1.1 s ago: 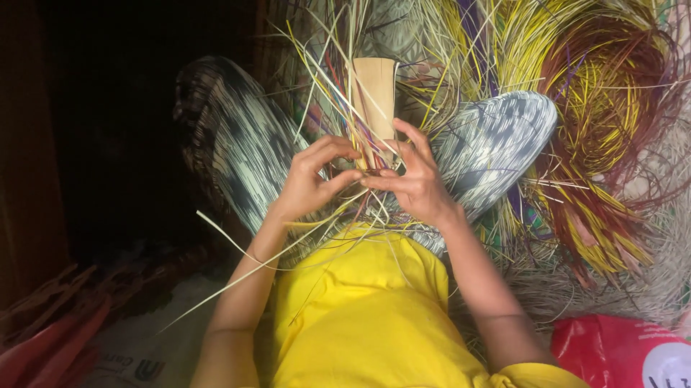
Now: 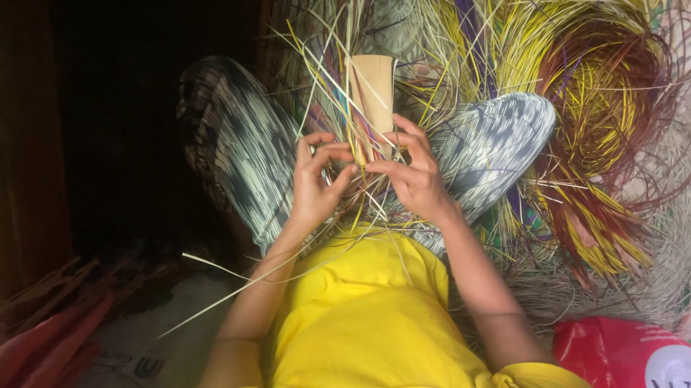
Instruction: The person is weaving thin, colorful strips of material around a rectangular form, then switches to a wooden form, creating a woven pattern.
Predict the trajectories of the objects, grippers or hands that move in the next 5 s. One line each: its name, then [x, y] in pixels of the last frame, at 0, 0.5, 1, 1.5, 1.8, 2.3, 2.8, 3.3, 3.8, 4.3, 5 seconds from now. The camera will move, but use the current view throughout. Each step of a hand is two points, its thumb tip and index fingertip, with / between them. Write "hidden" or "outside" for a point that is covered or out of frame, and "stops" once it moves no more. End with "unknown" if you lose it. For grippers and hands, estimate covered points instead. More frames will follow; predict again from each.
tan rectangular form with colorful woven strips: [370, 119] [367, 118] [349, 116] [370, 115] [376, 117] [375, 118] [374, 115] [374, 112] [378, 111] [370, 112] [371, 112]
left hand: [357, 166]/[351, 158] [360, 169]/[348, 157] [362, 166]/[338, 157] [372, 168]/[353, 161] [375, 168]/[360, 158] [358, 169]/[355, 156] [360, 163]/[353, 143] [356, 157]/[350, 150] [361, 154]/[355, 143] [360, 160]/[359, 150] [355, 157]/[351, 155]
right hand: [380, 163]/[368, 167] [397, 159]/[399, 146] [380, 141]/[376, 134] [383, 173]/[390, 159] [384, 169]/[391, 159] [382, 168]/[363, 171] [383, 167]/[362, 169] [383, 165]/[359, 165] [386, 163]/[367, 165] [380, 156]/[365, 147] [371, 155]/[371, 146]

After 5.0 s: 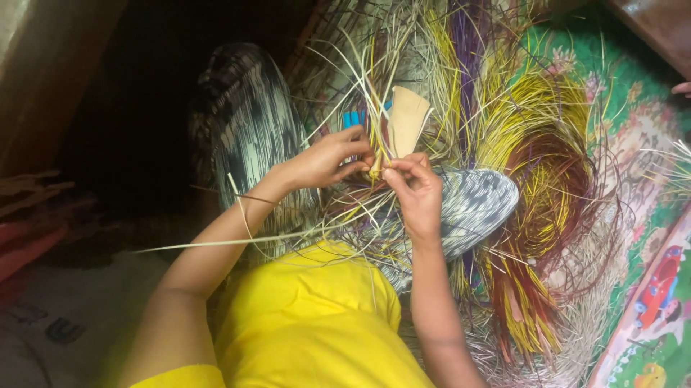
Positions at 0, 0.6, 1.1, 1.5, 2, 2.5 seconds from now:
left hand: [367, 167]/[364, 164] [365, 170]/[368, 166] [369, 167]/[364, 160] [370, 176]/[373, 169] [365, 188]/[363, 179] [366, 184]/[375, 173]
right hand: [381, 172]/[384, 164] [384, 168]/[387, 162] [381, 180]/[378, 175] [369, 179]/[374, 175] [372, 178]/[377, 178] [369, 187]/[375, 176]

